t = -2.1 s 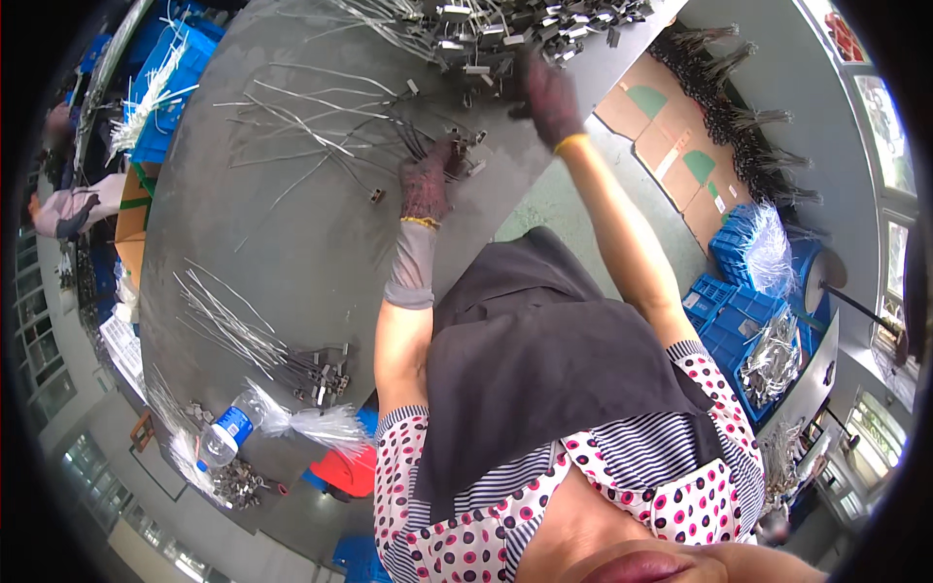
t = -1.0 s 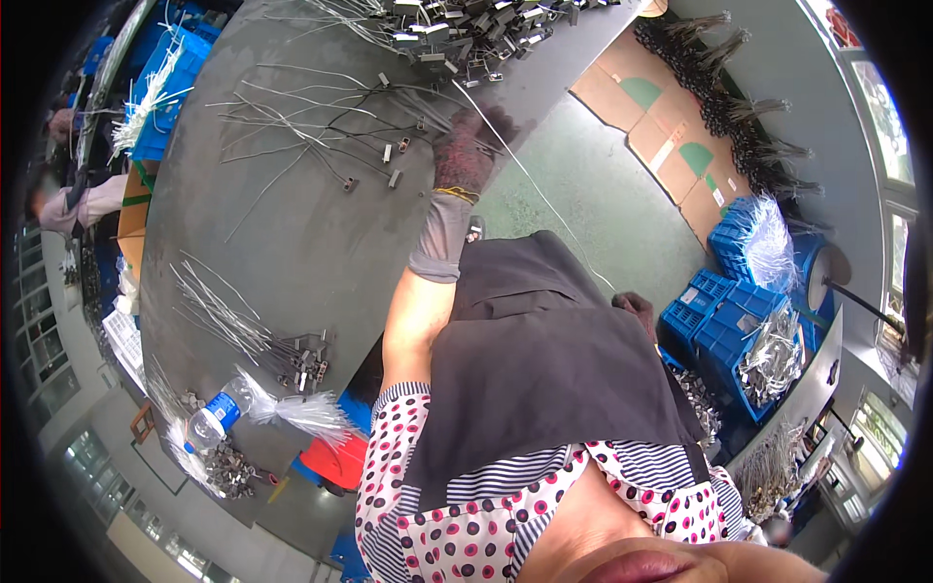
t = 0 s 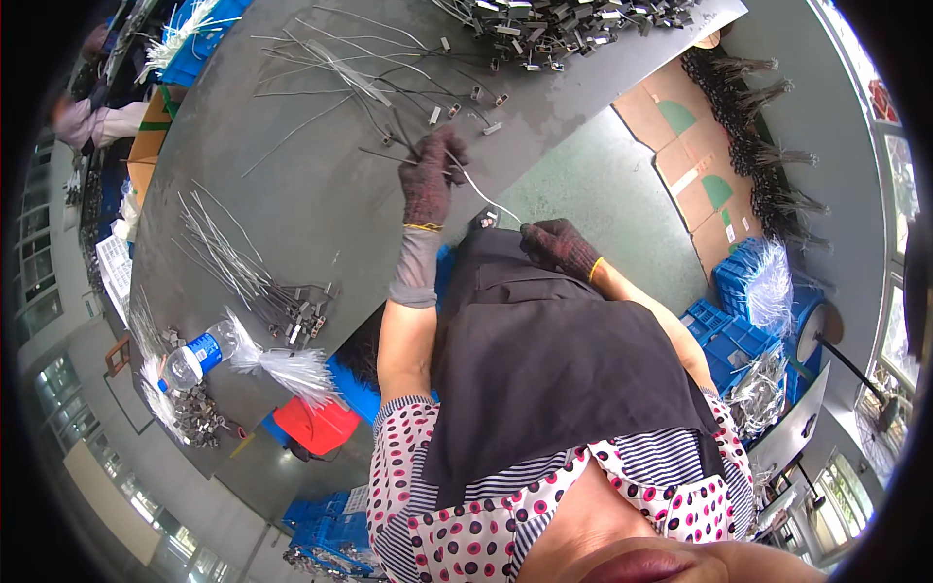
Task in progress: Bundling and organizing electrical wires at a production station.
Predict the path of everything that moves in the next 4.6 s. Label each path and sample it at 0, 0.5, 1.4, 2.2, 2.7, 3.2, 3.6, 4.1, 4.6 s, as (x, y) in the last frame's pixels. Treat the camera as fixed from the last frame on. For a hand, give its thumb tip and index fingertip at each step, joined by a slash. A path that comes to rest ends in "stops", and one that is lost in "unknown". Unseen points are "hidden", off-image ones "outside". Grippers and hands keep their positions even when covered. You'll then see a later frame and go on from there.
small bunch of black sleeves: (404, 141) (416, 145) (431, 106) (471, 204) (493, 128) (519, 105) (435, 92) (509, 137) (459, 104)
white wire with metal clip: (475, 189) (419, 118) hidden hidden hidden hidden hidden hidden hidden
white wire with metal clip: hidden hidden hidden (488, 2) (548, 53) (553, 168) (558, 210) (516, 152) (423, 73)
left hand: (437, 137)/(451, 132) (436, 145)/(450, 151) (437, 122)/(430, 136) (479, 229)/(492, 228) (512, 150)/(520, 144) (543, 126)/(553, 122) (469, 97)/(484, 95) (526, 154)/(539, 156) (492, 115)/(497, 114)
right hand: (527, 231)/(528, 247) (441, 120)/(454, 133) (447, 120)/(455, 104) (508, 25)/(501, 32) (594, 122)/(591, 109) (612, 297)/(611, 301) (623, 322)/(625, 328) (593, 231)/(590, 231) (508, 101)/(492, 116)

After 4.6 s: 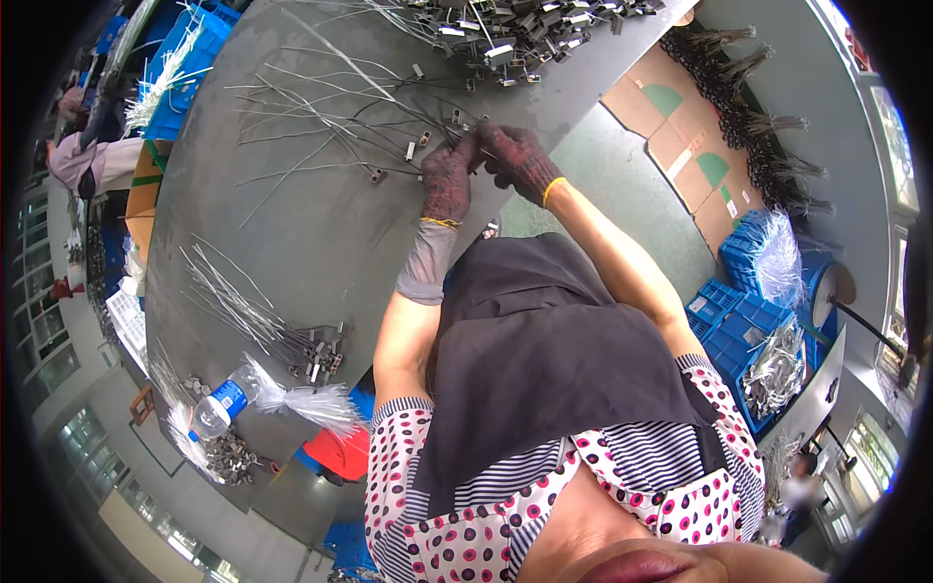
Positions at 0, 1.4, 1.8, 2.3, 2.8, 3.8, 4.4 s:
small bunch of black sleeves: (442, 131) (466, 81) (474, 90) hidden hidden (398, 166) (385, 160)
white wire with metal clip: hidden (508, 71) (555, 178) (568, 193) (503, 186) (481, 194) (465, 188)
left hand: (476, 138)/(481, 135) (491, 100)/(499, 103) (498, 93)/(510, 90) (469, 104)/(485, 110) (375, 142)/(385, 140) (369, 155)/(379, 150) (412, 159)/(422, 158)
right hand: (490, 124)/(477, 138) (571, 155)/(564, 163) (624, 295)/(624, 301) (628, 279)/(628, 289) (626, 257)/(629, 263) (603, 266)/(611, 273) (583, 249)/(593, 255)

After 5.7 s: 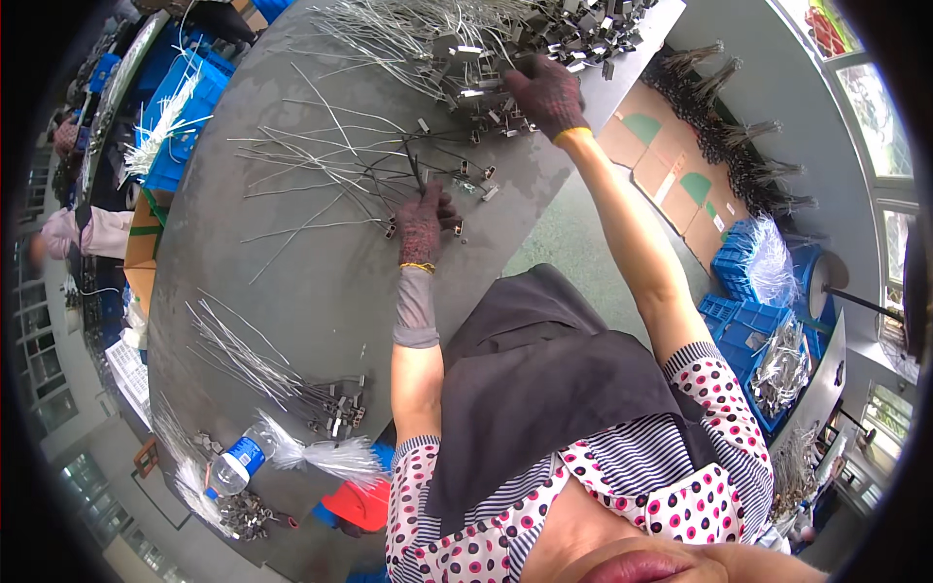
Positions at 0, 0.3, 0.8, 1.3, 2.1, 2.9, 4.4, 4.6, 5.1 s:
small bunch of black sleeves: (417, 172) (465, 151) (499, 141) (432, 165) (460, 191) hidden (434, 156) (414, 174) (396, 195)
white wire with metal clip: (488, 44) (536, 94) (559, 223) (558, 249) (510, 220) hidden hidden hidden hidden
white wire with metal clip: hidden hidden hidden hidden hidden hidden (563, 246) (569, 228) (542, 227)
left hand: (436, 184)/(445, 191) (488, 166)/(493, 165) (522, 154)/(533, 151) (459, 172)/(466, 162) (487, 201)/(494, 197) (443, 185)/(436, 200) (462, 168)/(468, 159) (442, 174)/(449, 169) (411, 192)/(417, 188)
right hand: (511, 76)/(526, 70) (596, 184)/(592, 168) (632, 342)/(628, 344) (639, 336)/(638, 336) (600, 278)/(598, 281) (541, 92)/(535, 72) (638, 336)/(637, 341) (633, 310)/(636, 319) (622, 305)/(628, 314)

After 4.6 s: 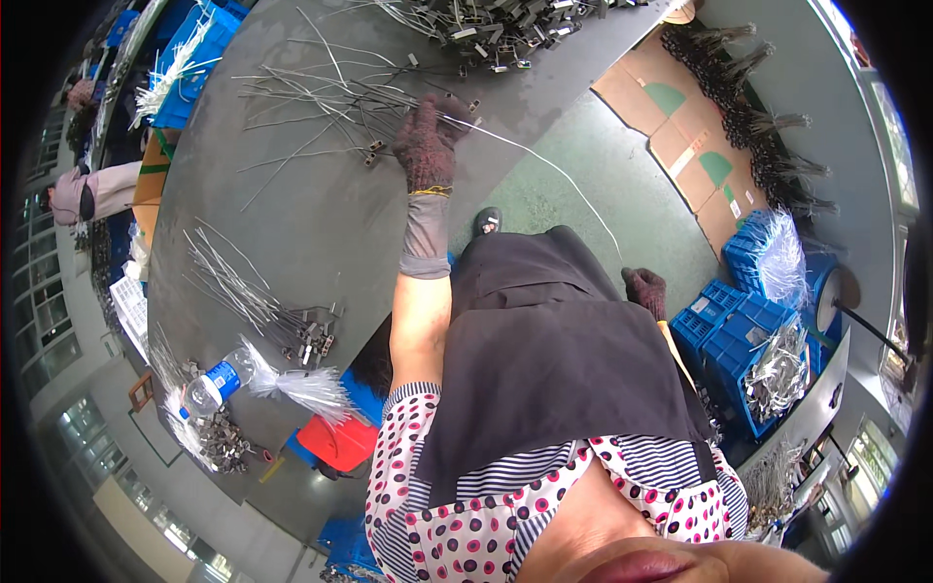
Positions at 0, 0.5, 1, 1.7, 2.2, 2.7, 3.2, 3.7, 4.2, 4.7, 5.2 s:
small bunch of black sleeves: (397, 102) (381, 124) (375, 133) (436, 129) (422, 119) (429, 104) (481, 83) (437, 110) (445, 146) hidden hidden
white wire with metal clip: (558, 171) (530, 167) (524, 169) (458, 139) hidden hidden hidden hidden hidden hidden hidden
white wire with metal clip: hidden hidden hidden hidden hidden (490, 21) (556, 177) (552, 206) (440, 142) (403, 159) hidden
left hand: (424, 103)/(434, 99) (396, 120)/(403, 118) (388, 131)/(393, 128) (467, 139)/(471, 139) (444, 133)/(450, 122) (451, 116)/(457, 107) (508, 100)/(516, 97) (450, 114)/(460, 111) (473, 155)/(484, 151) (387, 148)/(396, 146) (378, 142)/(367, 140)
right hand: (625, 272)/(628, 283) (613, 265)/(619, 276) (612, 267)/(619, 276) (577, 189)/(570, 189) (471, 56)/(462, 77) (522, 86)/(514, 91) (622, 298)/(620, 303) (635, 303)/(635, 309) (521, 188)/(516, 189) (489, 198)/(486, 204) (385, 88)/(398, 71)

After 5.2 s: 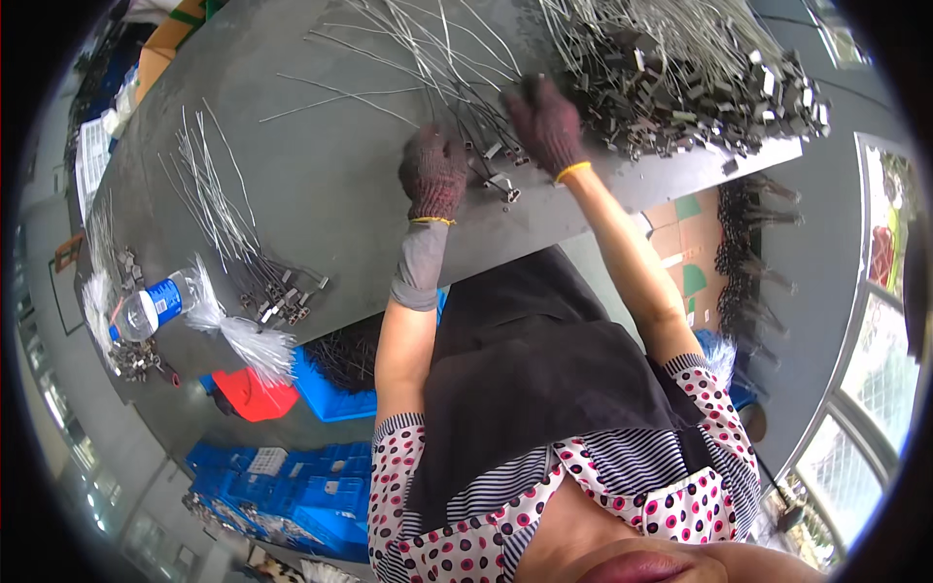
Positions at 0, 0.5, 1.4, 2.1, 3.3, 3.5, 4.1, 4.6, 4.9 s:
bunch of black-sleeved wires with metal clips: (459, 102) (470, 88) (301, 92) (281, 248) stops
thick handful of black sleeves: hidden hidden hidden hidden (368, 340) (384, 336) (391, 332) (398, 344) (398, 337)
left hand: (456, 140)/(442, 128) (503, 133)/(498, 118) (404, 340)/(399, 338) (434, 370)/(431, 394) (384, 342)/(379, 340) (390, 314)/(390, 313) (400, 317)/(400, 314) (414, 331)/(405, 332) (413, 325)/(409, 323)
right hand: (503, 97)/(518, 83) (460, 103)/(479, 77) (278, 94)/(293, 73) (412, 294)/(391, 290) (388, 330)/(383, 320) (404, 336)/(398, 330) (382, 335)/(380, 339) (357, 299)/(347, 302) (406, 322)/(392, 331)

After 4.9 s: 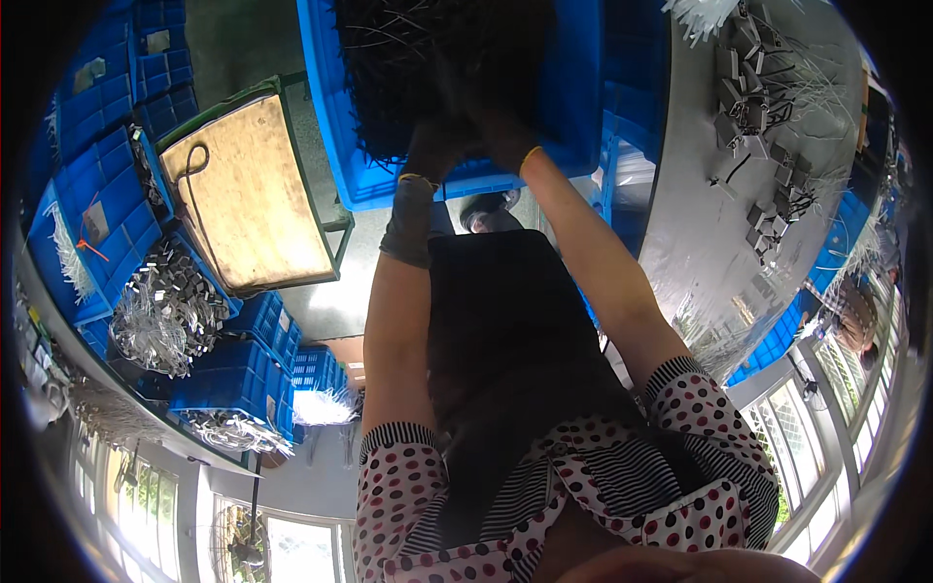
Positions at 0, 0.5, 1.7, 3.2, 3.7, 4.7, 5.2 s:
thick handful of black sleeves: (449, 95) (441, 99) (423, 95) (408, 97) (437, 103) (557, 88) (557, 307)
left hand: (474, 134)/(474, 125) (479, 127)/(476, 127) (455, 129)/(460, 120) (431, 73)/(430, 70) (459, 128)/(461, 109) (573, 155)/(579, 103) (504, 353)/(517, 341)
right hand: (476, 119)/(465, 90) (442, 89)/(441, 72) (536, 24)/(526, 17) (457, 137)/(444, 112) (517, 110)/(515, 106) (605, 144)/(620, 91) (649, 357)/(658, 344)

